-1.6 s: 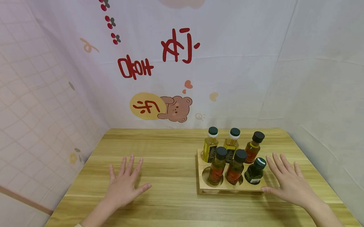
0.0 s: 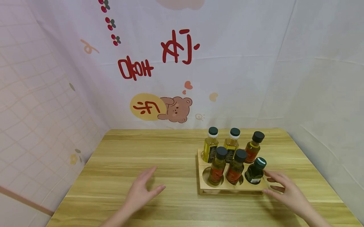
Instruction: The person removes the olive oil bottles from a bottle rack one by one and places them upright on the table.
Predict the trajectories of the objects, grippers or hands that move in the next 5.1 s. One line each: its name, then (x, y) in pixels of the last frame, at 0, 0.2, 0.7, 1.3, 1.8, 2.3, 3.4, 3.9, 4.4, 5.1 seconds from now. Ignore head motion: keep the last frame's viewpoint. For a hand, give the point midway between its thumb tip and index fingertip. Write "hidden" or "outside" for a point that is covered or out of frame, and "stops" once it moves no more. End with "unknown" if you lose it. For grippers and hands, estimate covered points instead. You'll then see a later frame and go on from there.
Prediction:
olive oil bottle with red label and black cap: (218, 168) (218, 168) (218, 168) (218, 168) (218, 168) (218, 168) (216, 164) (198, 154) (168, 150) (140, 148)
left hand: (160, 177) (165, 177) (176, 175) (196, 171) (208, 165) (218, 158) (220, 152) (199, 140) (168, 137) (137, 136)

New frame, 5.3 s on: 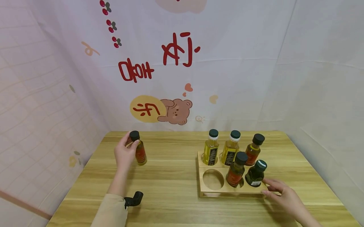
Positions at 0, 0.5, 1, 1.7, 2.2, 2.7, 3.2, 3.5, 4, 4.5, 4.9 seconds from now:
left hand: (135, 137) (132, 135) (129, 134) (126, 145) (137, 152) (161, 157) (186, 167) (199, 171) (218, 172) (234, 166) (242, 161)

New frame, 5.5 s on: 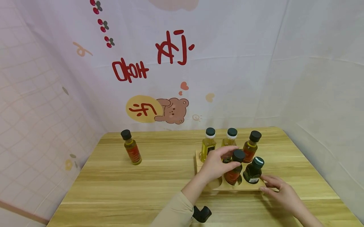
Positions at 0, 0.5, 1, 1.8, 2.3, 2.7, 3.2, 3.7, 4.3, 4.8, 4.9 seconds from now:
olive oil bottle with red label and black cap: (234, 168) (233, 165) (227, 162) (193, 158) (173, 159) (158, 161) (136, 162) (127, 161) (125, 161) stops
left hand: (241, 157) (240, 155) (233, 148) (195, 145) (173, 145) (155, 147) (131, 148) (121, 147) (118, 147) (113, 152) (112, 153)

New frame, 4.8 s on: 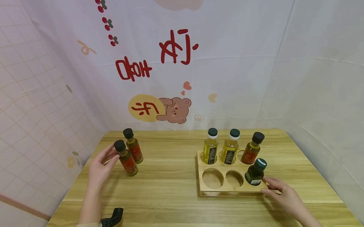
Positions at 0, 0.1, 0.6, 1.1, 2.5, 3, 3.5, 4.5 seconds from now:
left hand: (115, 151) (114, 152) (117, 159) (136, 166) (208, 170) (228, 172) (244, 172) (263, 166)

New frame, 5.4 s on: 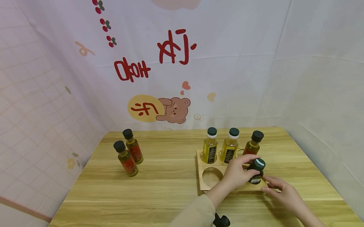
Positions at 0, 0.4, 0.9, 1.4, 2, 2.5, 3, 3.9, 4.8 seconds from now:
short dark green olive oil bottle: (256, 172) (255, 168) (240, 165) (214, 159) (186, 158) (169, 163) (154, 168) (123, 177) (119, 178)
left hand: (262, 164) (261, 159) (245, 156) (216, 151) (186, 149) (168, 154) (152, 159) (119, 168) (114, 170)

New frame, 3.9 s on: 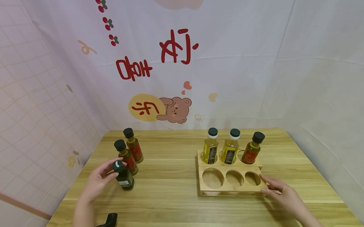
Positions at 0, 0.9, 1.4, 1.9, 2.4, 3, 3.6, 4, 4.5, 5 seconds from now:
left hand: (119, 167) (114, 169) (108, 166) (110, 159) (123, 156) (152, 155) (177, 158) (189, 159) (202, 148) (210, 136)

